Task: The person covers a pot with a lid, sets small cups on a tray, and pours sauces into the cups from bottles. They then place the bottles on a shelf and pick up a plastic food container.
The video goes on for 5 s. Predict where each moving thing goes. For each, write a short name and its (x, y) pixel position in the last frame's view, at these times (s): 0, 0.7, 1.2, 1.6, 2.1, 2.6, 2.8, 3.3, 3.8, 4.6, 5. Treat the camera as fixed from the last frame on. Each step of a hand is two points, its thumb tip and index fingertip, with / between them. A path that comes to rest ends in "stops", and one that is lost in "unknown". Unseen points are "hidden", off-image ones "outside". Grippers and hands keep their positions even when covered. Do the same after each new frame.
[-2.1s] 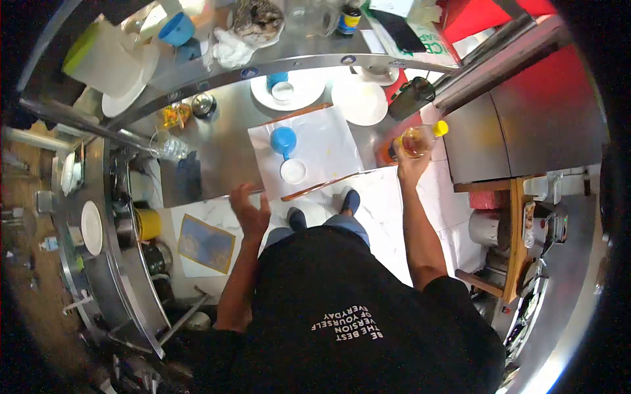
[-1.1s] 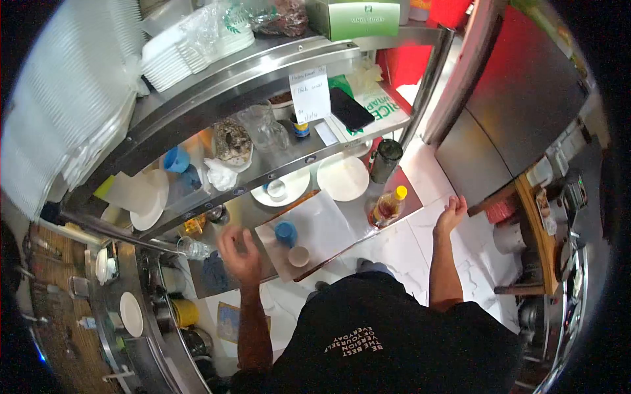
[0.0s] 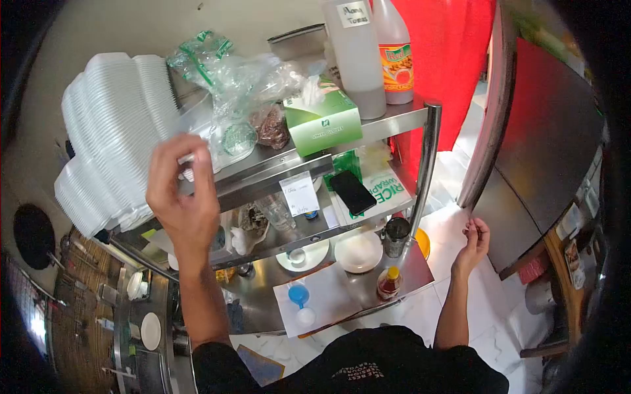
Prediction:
crumpled white tissue: (240, 240) (243, 243) (231, 259) (312, 296) (336, 305) (332, 302) (332, 303) (332, 305) (328, 296) (333, 303) (345, 291)
left hand: (198, 149)/(198, 144) (250, 254)/(246, 248) (236, 269)/(235, 270) (306, 308)/(308, 306) (295, 324)/(291, 326) (297, 325)/(293, 328) (297, 324)/(293, 327) (296, 324)/(293, 327) (296, 324)/(293, 326) (297, 325)/(293, 327) (285, 325)/(280, 326)
right hand: (474, 226)/(474, 220) (474, 253)/(476, 246) (300, 293)/(299, 283) (313, 299)/(316, 291) (341, 317)/(334, 312) (345, 309)/(334, 305) (340, 313)/(333, 310) (344, 313)/(335, 313) (335, 301)/(327, 298) (343, 310)/(335, 308) (345, 289)/(343, 290)

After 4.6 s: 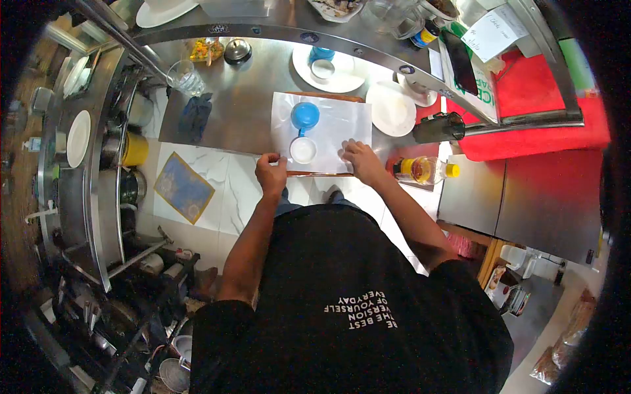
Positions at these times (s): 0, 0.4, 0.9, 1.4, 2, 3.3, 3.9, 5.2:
crumpled white tissue: (346, 151) (380, 149) (338, 147) (336, 144) (356, 158) (349, 142) (365, 145) (297, 3)
left hand: (283, 157)/(276, 157) (274, 153)/(266, 153) (280, 154)/(268, 152) (281, 154)/(272, 155) (282, 156)/(272, 155) (283, 158)/(276, 158) (286, 138)/(286, 135) (274, 95)/(273, 82)
right hand: (353, 166)/(345, 158) (382, 148)/(379, 146) (343, 146)/(344, 141) (343, 147)/(343, 141) (364, 164)/(364, 157) (354, 144)/(360, 139) (362, 147)/(367, 147) (388, 192)/(415, 193)

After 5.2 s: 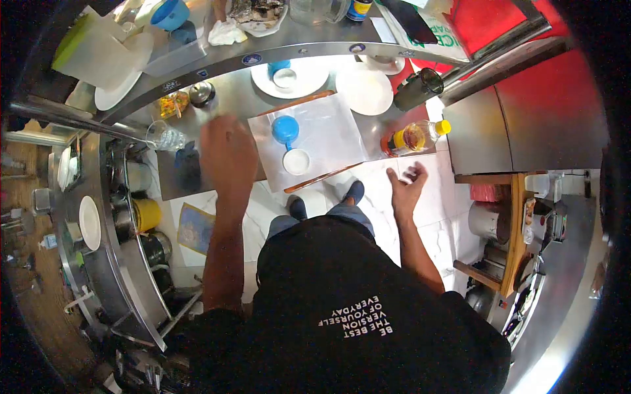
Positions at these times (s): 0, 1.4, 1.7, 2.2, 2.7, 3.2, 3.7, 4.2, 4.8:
bottle of orange oil with yellow cap: (414, 137) (362, 170) (382, 168) (430, 167) (441, 161) (437, 156) stops
small white cup: (296, 162) (303, 159) (328, 157) (385, 149) (404, 144) (400, 140) stops
left hand: (239, 127)/(233, 116) (311, 172)/(294, 147) (333, 171)/(321, 143) (384, 164)/(384, 136) (404, 155)/(402, 131) (402, 151)/(396, 129) (401, 154)/(396, 122) (391, 160)/(386, 129) (386, 159)/(383, 134)
right hand: (389, 171)/(415, 163) (362, 188)/(366, 152) (394, 186)/(388, 153) (445, 182)/(439, 153) (449, 175)/(447, 149) (444, 171)/(441, 144) stops

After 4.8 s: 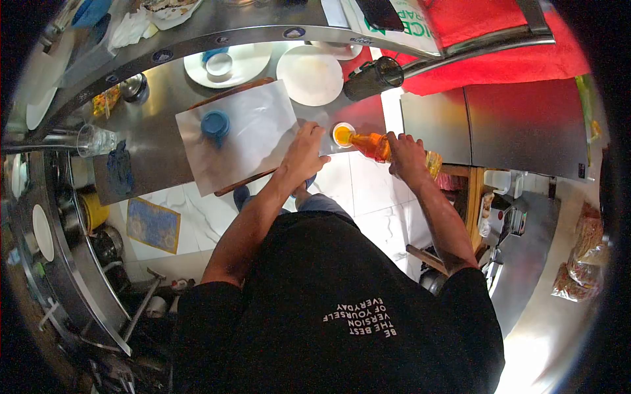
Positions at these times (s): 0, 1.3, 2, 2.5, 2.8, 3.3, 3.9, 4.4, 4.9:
bottle of orange oil with yellow cap: (386, 150) (392, 151) (391, 150) (383, 156) (373, 156) (368, 158) (399, 162) (405, 156) (407, 152)
small white cup: (343, 134) (348, 134) (347, 133) (349, 131) (348, 125) (342, 131) (259, 166) (228, 165) (229, 164)
left hand: (327, 158)/(324, 130) (347, 146)/(345, 121) (350, 145)/(343, 122) (349, 142)/(346, 117) (350, 138)/(348, 114) (345, 148)/(337, 114) (272, 179)/(254, 151) (242, 175)/(215, 158) (243, 174)/(211, 157)
right hand: (395, 167)/(392, 138) (401, 166)/(396, 141) (402, 165)/(396, 140) (391, 172)/(392, 146) (371, 172)/(383, 147) (353, 170)/(380, 145) (376, 164)/(406, 150) (384, 158)/(413, 146) (388, 154)/(414, 142)

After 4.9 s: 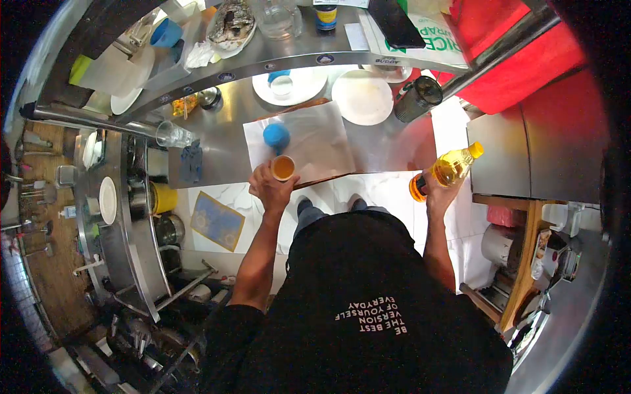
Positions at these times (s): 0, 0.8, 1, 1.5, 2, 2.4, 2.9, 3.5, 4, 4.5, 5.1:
bottle of orange oil with yellow cap: (447, 170) (453, 189) (451, 193) (438, 165) (457, 173) (458, 179) (471, 198) (475, 212) stops
small white cup: (281, 87) (281, 87) (283, 87) (373, 110) (418, 137) (424, 142) (435, 157) (445, 168) (439, 167) (442, 171) (442, 173)
left hand: (295, 179)/(269, 161) (297, 89)/(273, 85) (296, 91)/(271, 84) (375, 126)/(369, 95) (412, 152)/(418, 122) (421, 157)/(424, 126) (427, 168)/(439, 149) (434, 180)/(451, 162) (431, 180)/(445, 156) (434, 184)/(448, 161) (435, 185)/(448, 162)
right hand: (427, 172)/(455, 161) (432, 187)/(463, 182) (429, 191)/(458, 186) (434, 184)/(455, 157) (458, 195)/(471, 162) (457, 198)/(470, 166) (463, 209)/(476, 181) (471, 224)/(484, 197) (472, 224)/(484, 196) (472, 225)/(483, 197) (474, 228)/(484, 202)

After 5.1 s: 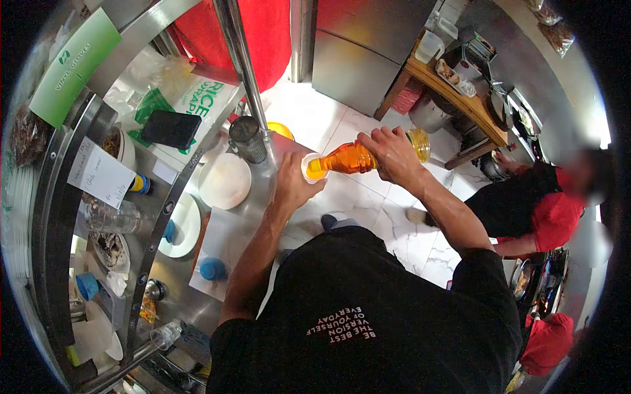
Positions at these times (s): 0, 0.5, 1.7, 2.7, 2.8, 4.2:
bottle of orange oil with yellow cap: (367, 155) (368, 163) (349, 206) (358, 261) (360, 265) (309, 256)
small white cup: (314, 167) (314, 169) (296, 211) (308, 268) (308, 270) (257, 274)
left hand: (321, 178)/(309, 155) (323, 180)/(313, 157) (303, 223)/(288, 198) (319, 277)/(300, 257) (319, 280)/(300, 260) (268, 285)/(244, 260)
right hand: (382, 160)/(363, 139) (381, 170)/(367, 145) (366, 212)/(348, 189) (378, 262)/(360, 247) (377, 266)/(361, 250) (300, 274)/(313, 240)

